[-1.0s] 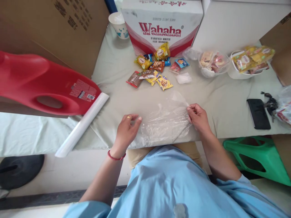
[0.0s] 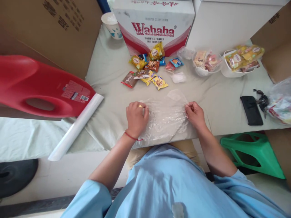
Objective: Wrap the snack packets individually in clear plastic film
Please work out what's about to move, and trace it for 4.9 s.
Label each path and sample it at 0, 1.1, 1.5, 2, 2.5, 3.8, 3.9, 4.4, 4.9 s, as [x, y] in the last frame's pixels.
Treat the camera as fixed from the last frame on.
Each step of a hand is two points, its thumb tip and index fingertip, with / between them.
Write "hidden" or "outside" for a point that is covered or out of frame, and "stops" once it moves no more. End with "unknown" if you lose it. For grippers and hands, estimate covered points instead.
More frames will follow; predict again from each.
clear plastic film sheet: [166, 118] [161, 112] [163, 109] [172, 109] [173, 112] [171, 118] [170, 118] [168, 118] [168, 116]
left hand: [145, 107]/[145, 109] [153, 116]/[148, 104] [152, 115]/[147, 104] [152, 115]/[147, 103] [153, 116]/[147, 104] [155, 115]/[156, 104] stops
right hand: [185, 106]/[187, 108] [151, 88]/[152, 87] [190, 87]/[191, 90] [189, 118]/[193, 119] [194, 127]/[194, 125] [186, 106]/[190, 108] [184, 105]/[188, 106] [183, 100]/[188, 101] [181, 103]/[184, 97]

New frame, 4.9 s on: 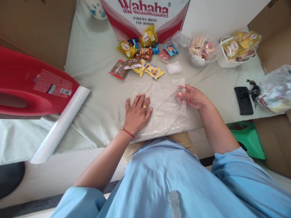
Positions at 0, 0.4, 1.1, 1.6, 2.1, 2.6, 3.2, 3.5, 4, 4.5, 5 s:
clear plastic film sheet: [164, 109] [164, 111] [163, 106] [164, 108] [160, 106] [158, 105] [152, 107] stops
brown and white snack packet: [133, 64] [133, 64] [133, 64] [133, 64] [133, 64] [133, 64] [136, 53] [157, 89] [158, 105] [160, 103] [158, 105]
right hand: [177, 95]/[180, 89] [181, 98]/[182, 95] [190, 83]/[193, 86] [188, 111]/[191, 113] [182, 121]/[179, 110] [175, 81]/[172, 82] [139, 51]/[141, 57] [155, 81]/[161, 92] [152, 110]/[148, 96] [150, 106]/[146, 94] [121, 70]/[116, 71]

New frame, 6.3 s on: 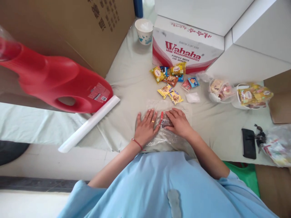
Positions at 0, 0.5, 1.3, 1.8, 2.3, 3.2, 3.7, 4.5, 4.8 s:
clear plastic film sheet: [167, 130] [167, 130] [167, 130] [167, 130] [166, 126] [166, 121] stops
left hand: [159, 125]/[158, 112] [158, 124]/[158, 113] [153, 122]/[152, 111] [147, 127]/[148, 115] [143, 139]/[146, 135] [145, 115]/[143, 121] [150, 127]/[155, 123] [164, 125]/[168, 120] [164, 125]/[168, 120]
right hand: [165, 125]/[165, 113] [170, 128]/[166, 115] [163, 129]/[161, 115] [167, 133]/[166, 119] [181, 142]/[176, 141] [179, 119]/[174, 116] [162, 123]/[158, 119] [169, 103]/[168, 103] [167, 105]/[168, 104]

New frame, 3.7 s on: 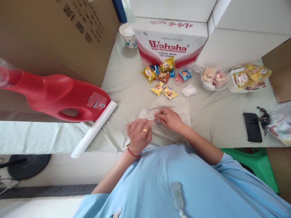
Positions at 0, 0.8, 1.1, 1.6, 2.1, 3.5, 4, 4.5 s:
clear plastic film sheet: [165, 114] [164, 116] [164, 116] [164, 118] [166, 119] [170, 118] [173, 119] [165, 117]
left hand: [148, 124]/[151, 120] [161, 121]/[165, 116] [162, 121]/[165, 115] [160, 123]/[164, 119] unknown
right hand: [159, 119]/[155, 116] [164, 99]/[164, 100] [163, 102]/[163, 100] [166, 122]/[159, 116] [166, 124]/[157, 120] [167, 129]/[162, 126] [187, 120]/[188, 113] [168, 114]/[169, 115]

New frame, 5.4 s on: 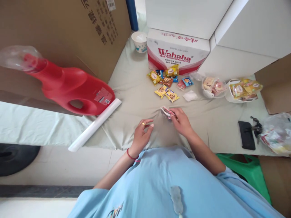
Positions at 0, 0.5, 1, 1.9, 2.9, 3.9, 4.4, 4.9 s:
clear plastic film sheet: [167, 113] [171, 126] [217, 87] stops
brown and white snack packet: hidden [170, 128] [217, 87] stops
brown snack packet with red edges: [167, 113] [171, 123] hidden hidden hidden hidden hidden hidden
second clear plastic film sheet: [190, 96] [190, 96] [190, 96] [193, 100] [171, 116] [174, 115] [170, 116] [166, 122]
left hand: [153, 124]/[154, 121] [169, 126]/[168, 122] [148, 131]/[148, 128] [149, 132]/[151, 132] [166, 122]/[163, 124] [160, 123]/[158, 123] [157, 123]/[155, 124] [142, 108]/[138, 110]
right hand: [169, 116]/[166, 112] [173, 125]/[171, 121] [227, 80]/[223, 80] [189, 104]/[190, 106] [178, 122]/[179, 118] [165, 126]/[164, 125] [171, 123]/[172, 124] [187, 113]/[189, 116]

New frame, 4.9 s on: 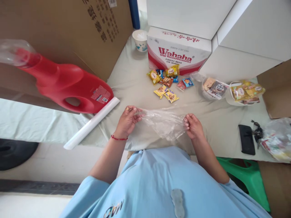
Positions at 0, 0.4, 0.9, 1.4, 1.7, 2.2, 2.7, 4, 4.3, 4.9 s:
second clear plastic film sheet: [164, 123] [169, 119] [169, 115] [170, 117] [170, 116] [171, 121] [170, 123] [171, 118] [172, 120] [168, 129]
left hand: [139, 108]/[136, 110] [153, 118]/[152, 118] [153, 109]/[151, 112] [150, 113]/[148, 115] [149, 116]/[147, 118] [148, 115]/[147, 117] [151, 122]/[153, 122] [145, 118]/[148, 117] [158, 117]/[162, 114] [157, 120]/[157, 109]
right hand: [186, 115]/[188, 118] [182, 116]/[184, 120] [185, 117]/[188, 119] [191, 110]/[193, 112] [191, 110]/[192, 112] [192, 111]/[191, 112] [188, 117]/[187, 117] [155, 137]/[149, 132] [153, 138]/[148, 132] [185, 78]/[185, 82]

